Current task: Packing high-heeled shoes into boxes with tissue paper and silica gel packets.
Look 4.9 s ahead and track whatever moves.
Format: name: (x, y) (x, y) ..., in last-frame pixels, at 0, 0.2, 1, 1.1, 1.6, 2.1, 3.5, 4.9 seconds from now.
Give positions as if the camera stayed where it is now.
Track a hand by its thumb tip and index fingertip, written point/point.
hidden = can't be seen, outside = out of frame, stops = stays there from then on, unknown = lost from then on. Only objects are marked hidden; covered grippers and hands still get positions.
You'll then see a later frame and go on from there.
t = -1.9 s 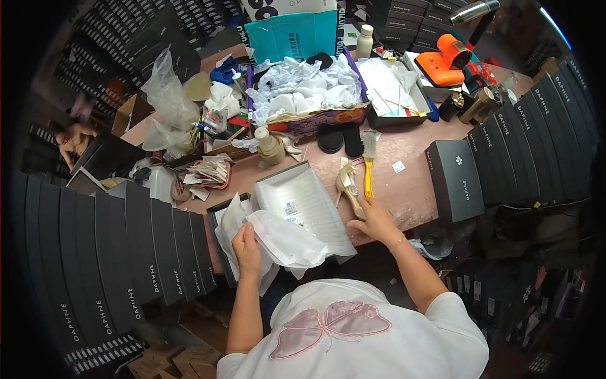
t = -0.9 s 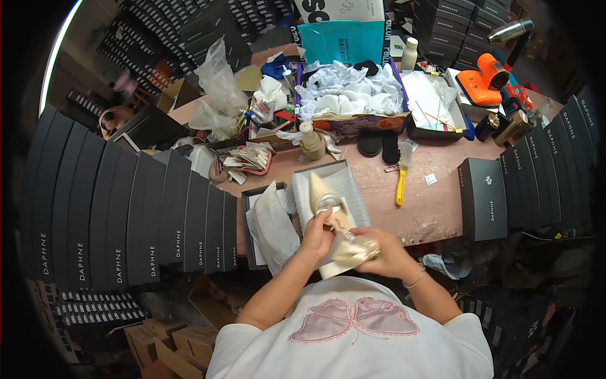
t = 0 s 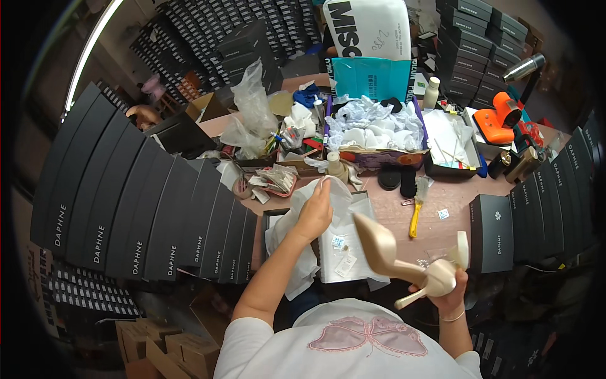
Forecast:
cream high-heeled shoe: (409, 270) (387, 241) (418, 253) (424, 260) (432, 212) (429, 215) (429, 215) (440, 214)
white tissue shoe bag: (327, 197) (347, 207) (400, 240) (421, 235) (437, 206) (436, 211) (436, 211) (447, 211)
shoe wrapped in white tissue: (289, 248) (289, 248) (289, 248) (289, 248) (289, 248) (280, 251) (336, 238) (343, 233)
left hand: (326, 204)/(327, 180) (342, 231)/(352, 206) (397, 291)/(418, 277) (409, 302)/(433, 289) (338, 286)/(327, 261) (263, 276)/(280, 270) (320, 268)/(319, 273) (355, 262)/(347, 242)
right hand: (459, 268)/(430, 257) (427, 240)/(402, 235) (436, 254)/(421, 240) (427, 265)/(422, 249) (412, 240)/(414, 224) (286, 247)/(281, 244) (337, 264)/(343, 253) (416, 204)/(416, 195)

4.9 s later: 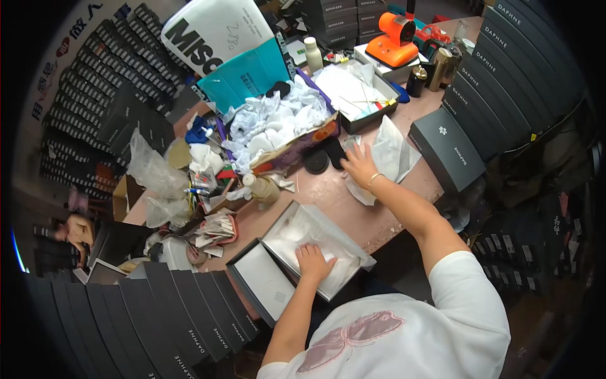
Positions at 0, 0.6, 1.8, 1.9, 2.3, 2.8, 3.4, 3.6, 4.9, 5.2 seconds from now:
cream high-heeled shoe: (381, 166) (387, 203) (308, 247) (302, 243) hidden hidden hidden hidden hidden hidden
white tissue shoe bag: (385, 159) (385, 191) (305, 241) (299, 237) (291, 261) hidden hidden hidden hidden hidden
shoe wrapped in white tissue: (303, 242) (287, 261) (287, 261) (287, 261) hidden hidden hidden hidden hidden hidden
dark gray shoebox base: (313, 250) (313, 250) (313, 250) (313, 250) (313, 250) (313, 250) (302, 259) (300, 261) hidden hidden
dark gray DAPHNE shoebox lid: (263, 282) (263, 282) (263, 282) (263, 282) (263, 287) (252, 284) (298, 256) (298, 257) hidden hidden
white ribbed wrapping sheet: (333, 243) (333, 243) (330, 243) (318, 224) (308, 257) (297, 249) hidden hidden hidden hidden
left hand: (333, 256)/(313, 245) (337, 218)/(357, 214) (322, 245)/(304, 239) (323, 245)/(303, 241) (291, 288)/(278, 284) (281, 302)/(273, 297) (289, 281)/(290, 277) (288, 280)/(294, 275) (328, 298)/(317, 293) (289, 316)/(268, 306)
right hand: (352, 170)/(347, 162) (382, 197)/(369, 193) (340, 250)/(339, 249) (336, 263)/(333, 259) (337, 268)/(328, 237) (307, 283)/(290, 258) (313, 249)/(318, 237) (313, 254)/(315, 237) unknown

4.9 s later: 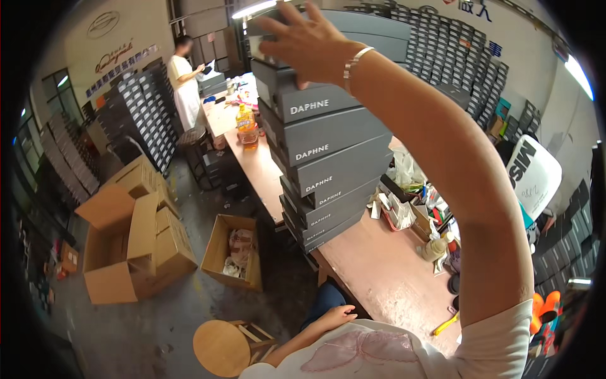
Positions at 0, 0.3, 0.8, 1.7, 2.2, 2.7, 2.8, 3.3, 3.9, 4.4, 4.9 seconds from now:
dark gray shoebox base: (327, 52) (334, 60) (391, 290) (409, 293) stops
dark gray DAPHNE shoebox lid: (336, 27) (333, 26) (386, 286) (356, 261) (349, 251) stops
white ribbed wrapping sheet: hidden hidden hidden (396, 298) (377, 266) (374, 271) stops
white product tag: hidden hidden hidden hidden (407, 274) (407, 275) (406, 274) (373, 295) (378, 304) (367, 310) (359, 300)
small silica gel packet: hidden hidden hidden hidden (402, 291) (397, 292) (392, 296) (388, 300) (383, 301) (372, 307) (354, 305)
cream high-heeled shoe: hidden hidden hidden hidden (432, 272) (432, 272) (432, 272) (432, 272) (432, 272) (432, 272) (405, 287)
white tissue shoe bag: hidden hidden hidden hidden (450, 265) (450, 265) (450, 265) (450, 265) (450, 265) (450, 265) (419, 278)
left hand: (355, 315)/(352, 305) (368, 284)/(368, 264) (371, 272)/(376, 276) (351, 257)/(353, 236) (392, 316)/(400, 308) (400, 281)/(409, 276) (398, 276)/(405, 273) (368, 294)/(372, 295) (384, 291)/(389, 298) (376, 294)/(378, 305) (363, 290)/(365, 301)
right hand: (298, 74)/(260, 45) (392, 87)/(380, 74) (376, 345)/(385, 324) (384, 321)/(397, 308) (366, 294)/(370, 277) (395, 296)/(403, 293) (395, 294)/(401, 292) (394, 297)/(398, 293) (393, 299)/(396, 292) (388, 307)/(390, 299) (380, 310)/(385, 312)

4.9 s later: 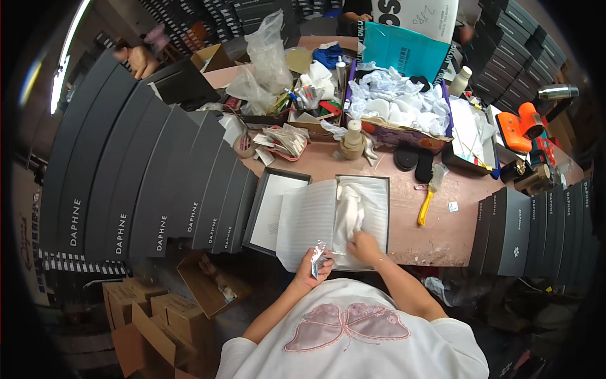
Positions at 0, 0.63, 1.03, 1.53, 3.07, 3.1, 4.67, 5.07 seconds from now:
white ribbed wrapping sheet: (306, 223) (306, 223) (318, 217) (318, 196) stops
white product tag: (317, 260) (345, 258) hidden hidden hidden hidden hidden hidden
cream high-heeled shoe: hidden hidden (368, 212) (366, 212) (352, 236) (350, 237) (343, 250) (335, 246)
white tissue shoe bag: hidden hidden (366, 210) (362, 210) (343, 205) (338, 204) (350, 211) (350, 211)
cream high-heeled shoe: (350, 214) (422, 220) stops
white tissue shoe bag: (350, 211) (421, 219) stops
left hand: (314, 246)/(325, 254) (351, 238)/(354, 245) (365, 229)/(356, 229) (360, 236)/(349, 214) (343, 219)/(356, 217) (342, 219)/(352, 216) (339, 251)/(349, 245) (332, 246)/(340, 240)
right hand: (349, 243)/(357, 240) (376, 230)/(377, 213) (422, 220)/(419, 214) (372, 262)/(364, 258) (359, 212)/(361, 207) (359, 212)/(361, 206) (380, 230)/(371, 205) (336, 234)/(335, 224)

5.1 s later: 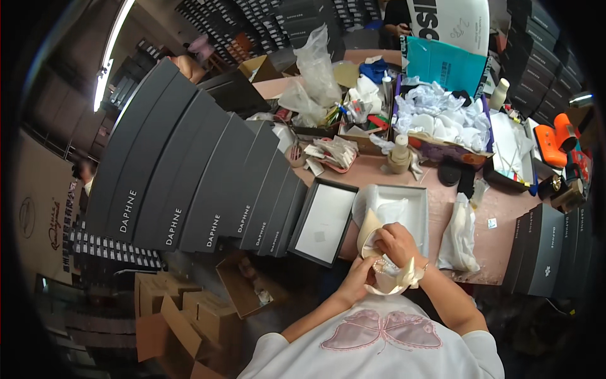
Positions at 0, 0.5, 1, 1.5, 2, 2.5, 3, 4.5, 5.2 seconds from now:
cream high-heeled shoe: (378, 256) (381, 260) (375, 260) (365, 258) (371, 267) stops
white toe insert: (382, 247) (374, 248) (369, 252) (377, 234) (402, 226) (406, 216) (406, 216) (412, 211) (372, 249)
left hand: (375, 256)/(383, 250) (374, 261)/(375, 251) (372, 265)/(371, 252) (351, 253)/(368, 253) (348, 254)/(372, 257) (334, 235)/(355, 234) (335, 229)/(354, 231) (359, 249)/(382, 250) (366, 256)/(377, 254)
right hand: (379, 244)/(379, 234) (383, 255)/(384, 245) (379, 256)/(374, 240) (379, 243)/(378, 239) (404, 231)/(406, 220) (346, 262)/(352, 249) (331, 262)/(345, 259) (407, 211)/(412, 204) (374, 254)/(374, 248)

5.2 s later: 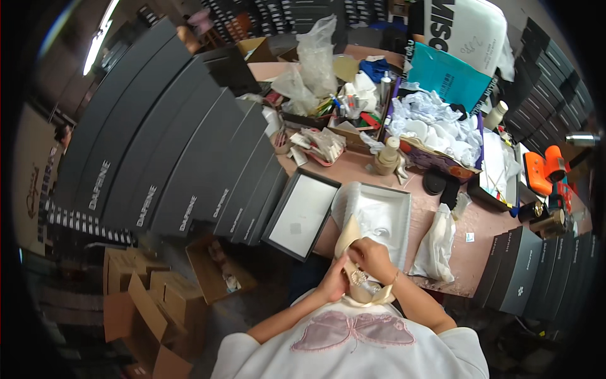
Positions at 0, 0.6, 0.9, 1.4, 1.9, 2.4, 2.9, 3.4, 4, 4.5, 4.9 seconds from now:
cream high-heeled shoe: (356, 263) (342, 259) (358, 267) (345, 262) (379, 266) (395, 240) stops
cream high-heeled shoe: (437, 244) (437, 244) (437, 244) (437, 244) (437, 244) (434, 245) (368, 239) (330, 263) (393, 221) (341, 265) (347, 269)
white tissue shoe bag: (436, 244) (436, 244) (436, 244) (436, 244) (436, 244) (434, 245) (369, 233) (334, 255) (324, 180) (309, 206) (309, 206)
white toe insert: (352, 248) (339, 244) (341, 244) (344, 244) (376, 243) hidden hidden hidden hidden hidden hidden
left hand: (345, 254)/(355, 253) (335, 245)/(350, 250) (348, 253)/(358, 256) (336, 251)/(352, 257) (364, 250)/(375, 265) (382, 246)/(380, 228) (348, 239)/(348, 230) (317, 230)/(334, 233) (314, 194)/(305, 174) (349, 233)/(370, 250) (323, 248)/(347, 248)
right hand: (353, 253)/(354, 247) (392, 230)/(393, 225) (352, 237)/(353, 216) (376, 244)/(379, 237) (372, 248)/(386, 225) (432, 263)/(436, 257) (392, 241)/(405, 220) (364, 255)/(367, 230) (409, 242)/(416, 232) (365, 241)/(365, 221) (348, 253)/(349, 246)

